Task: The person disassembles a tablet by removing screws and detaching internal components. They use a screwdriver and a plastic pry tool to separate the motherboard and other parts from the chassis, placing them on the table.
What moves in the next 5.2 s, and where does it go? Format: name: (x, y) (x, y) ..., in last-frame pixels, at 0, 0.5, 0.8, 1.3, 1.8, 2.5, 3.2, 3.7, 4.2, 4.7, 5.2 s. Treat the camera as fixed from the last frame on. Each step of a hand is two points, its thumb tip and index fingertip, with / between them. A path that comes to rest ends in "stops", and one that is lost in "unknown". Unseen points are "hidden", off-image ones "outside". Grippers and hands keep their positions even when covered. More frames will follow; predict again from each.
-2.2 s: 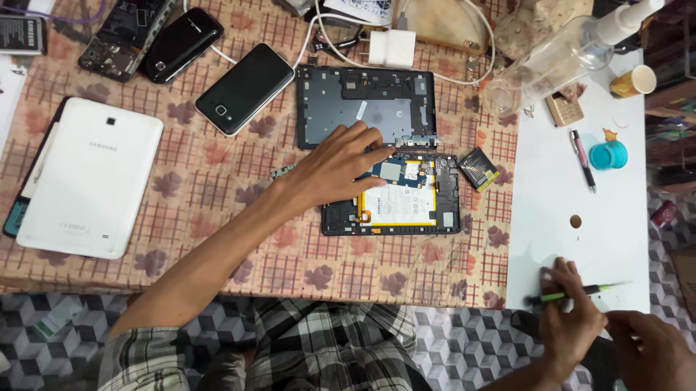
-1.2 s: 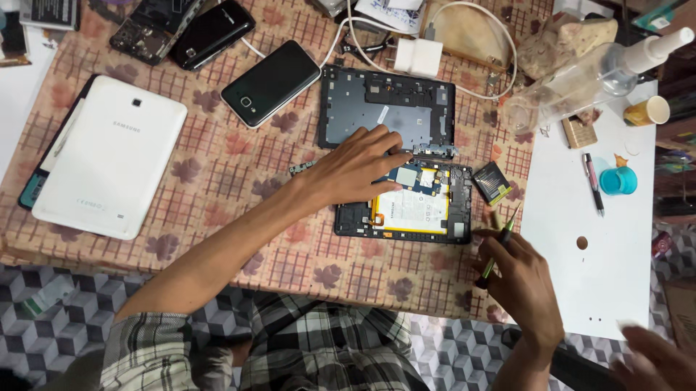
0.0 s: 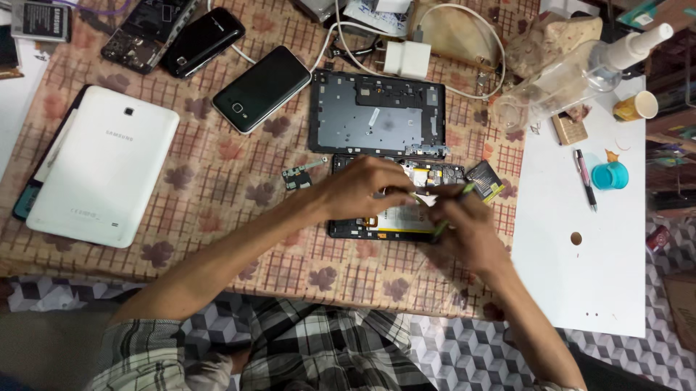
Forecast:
green and black screwdriver: (454, 210) (491, 144) (498, 133) stops
yellow toothbrush: (433, 202) (427, 199) (423, 190) (480, 159) (492, 152) (492, 195) (426, 233) (432, 219) (445, 217) (447, 189) (424, 184)
blue tablet motherboard: (400, 179) (400, 179) (400, 179) (405, 178) (407, 175) (415, 158) (432, 167) (421, 166) (418, 166) (412, 168) (412, 165)
left hand: (410, 204)/(414, 198) (406, 186)/(410, 176) (403, 184)/(413, 173) (395, 195)/(402, 161) (396, 190)/(415, 150) (414, 166)/(422, 123) (432, 183)/(440, 121) (403, 130)/(458, 147) (397, 134)/(450, 149) (391, 139)/(449, 140) (374, 116)/(450, 153)
right hand: (436, 221)/(429, 206) (486, 152)/(497, 138) (432, 206)/(436, 182) (476, 169)/(479, 161) (486, 164)/(485, 152) (443, 187)/(455, 161) (405, 202)/(415, 185) (433, 198)/(425, 168) (417, 203)/(427, 178) (450, 192)/(448, 186) (440, 185)/(433, 186)

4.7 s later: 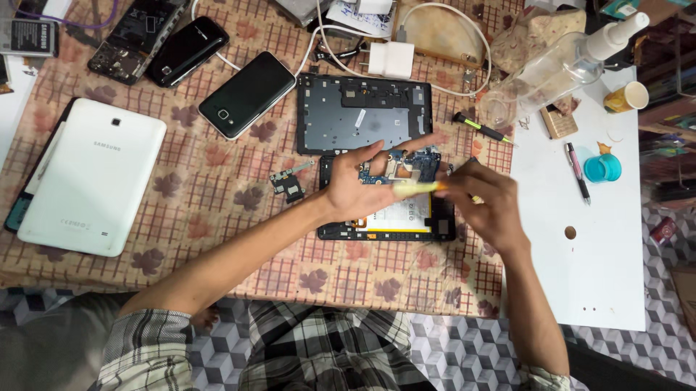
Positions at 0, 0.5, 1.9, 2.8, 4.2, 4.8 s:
yellow toothbrush: (438, 186) (416, 182) (426, 177) (418, 175) (429, 166) (421, 170)
blue tablet motherboard: (399, 166) (400, 163) (407, 157) (404, 156) (388, 145) (391, 149)
left hand: (378, 138)/(437, 137) (361, 117)/(438, 150) (379, 128)/(441, 137) (379, 123)/(439, 141) (362, 120)/(419, 107) (368, 121)/(422, 119)
right hand: (441, 189)/(439, 183) (431, 183)/(424, 184) (439, 174)/(431, 169) (434, 181)/(427, 176) (427, 183)/(429, 170) (425, 183)/(424, 174)

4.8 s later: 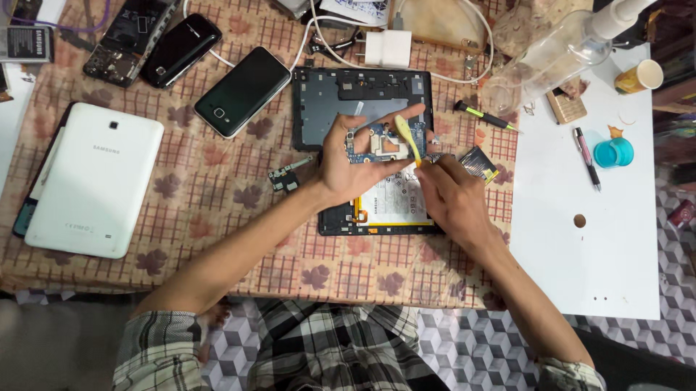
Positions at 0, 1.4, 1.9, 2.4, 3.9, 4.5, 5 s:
yellow toothbrush: (419, 162) (438, 164) (436, 164) (425, 170) (409, 176) (414, 174) (418, 179)
blue tablet motherboard: (386, 142) (388, 157) (391, 158) (388, 151) (394, 152) (394, 145) (384, 142)
left hand: (360, 115)/(418, 110) (377, 120)/(416, 138) (377, 124)/(382, 167) (362, 111)/(427, 129) (381, 131)/(419, 103) (376, 129)/(411, 95) (352, 107)/(405, 94)
right hand: (424, 175)/(422, 166) (448, 169)/(443, 168) (447, 166)/(439, 165) (436, 167)/(430, 169) (427, 184)/(416, 172) (427, 184)/(420, 178) (429, 181)/(427, 177)

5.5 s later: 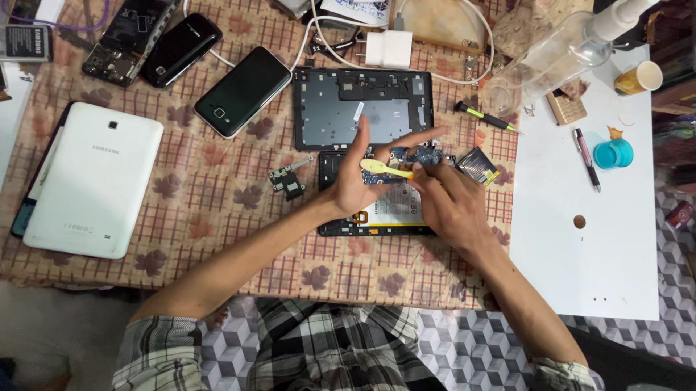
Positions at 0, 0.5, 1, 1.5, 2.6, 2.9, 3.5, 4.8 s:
yellow toothbrush: (410, 175) (412, 174) (428, 167) (435, 163) (452, 150) (445, 149) (432, 153) (418, 167)
blue tablet motherboard: (400, 162) (403, 170) (393, 164) (389, 154) (377, 138) (372, 133) (371, 133) (381, 141)
left hand: (358, 114)/(448, 128) (363, 118)/(399, 164) (372, 120)/(426, 117) (365, 113)/(428, 125) (353, 109)/(406, 116) (345, 110)/(413, 103) (342, 106)/(405, 102) (352, 110)/(413, 119)
right hand: (420, 178)/(417, 171) (425, 183)/(420, 168) (435, 172)/(435, 164) (448, 170)/(445, 167) (459, 154)/(455, 157) (459, 158)/(449, 156) (434, 165)/(435, 162) (424, 184)/(420, 175)

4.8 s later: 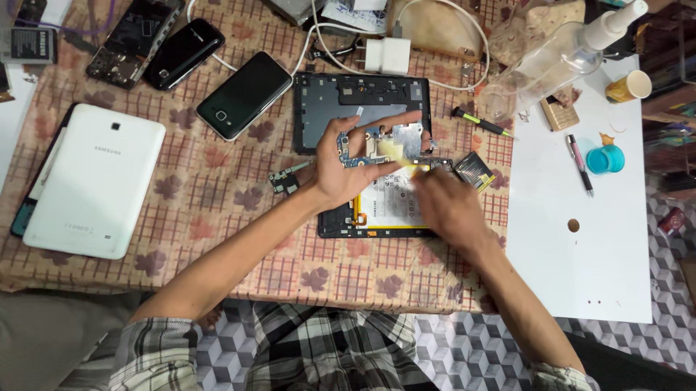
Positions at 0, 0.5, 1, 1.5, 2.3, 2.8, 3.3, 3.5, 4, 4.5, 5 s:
yellow toothbrush: (415, 171) (418, 170) (410, 196) (415, 228) (416, 236) (512, 190) (502, 176) (479, 174) (470, 164) (440, 149) (417, 163)
blue tablet motherboard: (380, 144) (373, 144) (376, 142) (399, 173) (399, 170) (447, 159) (406, 172) (398, 174) (388, 171) (375, 156) (381, 164)
left hand: (351, 114)/(411, 123) (347, 116)/(413, 116) (348, 111)/(415, 113) (382, 140)/(422, 127) (390, 147)/(401, 111) (402, 154)/(431, 140) (366, 129)/(423, 135) (370, 138)/(436, 136) (358, 166)/(420, 123) (349, 143)/(401, 107) (347, 162)/(407, 123)
right hand: (422, 187)/(418, 178) (416, 189)/(420, 185) (420, 200)/(413, 192) (399, 192)/(408, 172) (398, 200)/(410, 172) (468, 167)/(458, 160) (444, 165)/(438, 173) (432, 168)/(423, 174) (432, 168)/(427, 157) (456, 175)/(443, 144) (425, 186)/(421, 159)

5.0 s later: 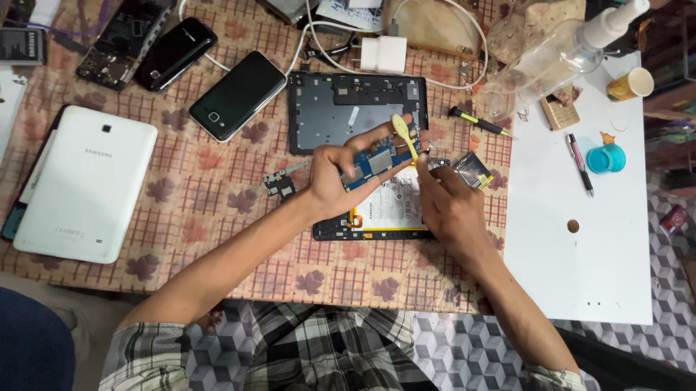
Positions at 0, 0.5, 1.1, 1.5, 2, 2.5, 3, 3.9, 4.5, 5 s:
yellow toothbrush: (416, 161) (461, 148) (445, 152) (435, 123) stops
blue tablet motherboard: (380, 162) (383, 169) (388, 176) (385, 182) (397, 188) (440, 135) (440, 142) (438, 147) (433, 152) (434, 155)
left hand: (345, 160)/(406, 120) (348, 163)/(417, 122) (363, 177)/(418, 131) (384, 149)/(411, 119) (390, 152)/(403, 111) (394, 146)/(392, 104) (395, 148)/(400, 111) (370, 145)/(394, 125) (379, 143)/(387, 138) (384, 147)/(388, 137)
right hand: (425, 184)/(420, 157) (466, 162)/(466, 150) (427, 177)/(431, 155) (387, 213)/(406, 163) (385, 229)/(409, 168) (469, 158)/(448, 152) (470, 161)/(461, 167) (467, 171)/(455, 170) (462, 164)/(440, 161) (461, 166)/(441, 157)

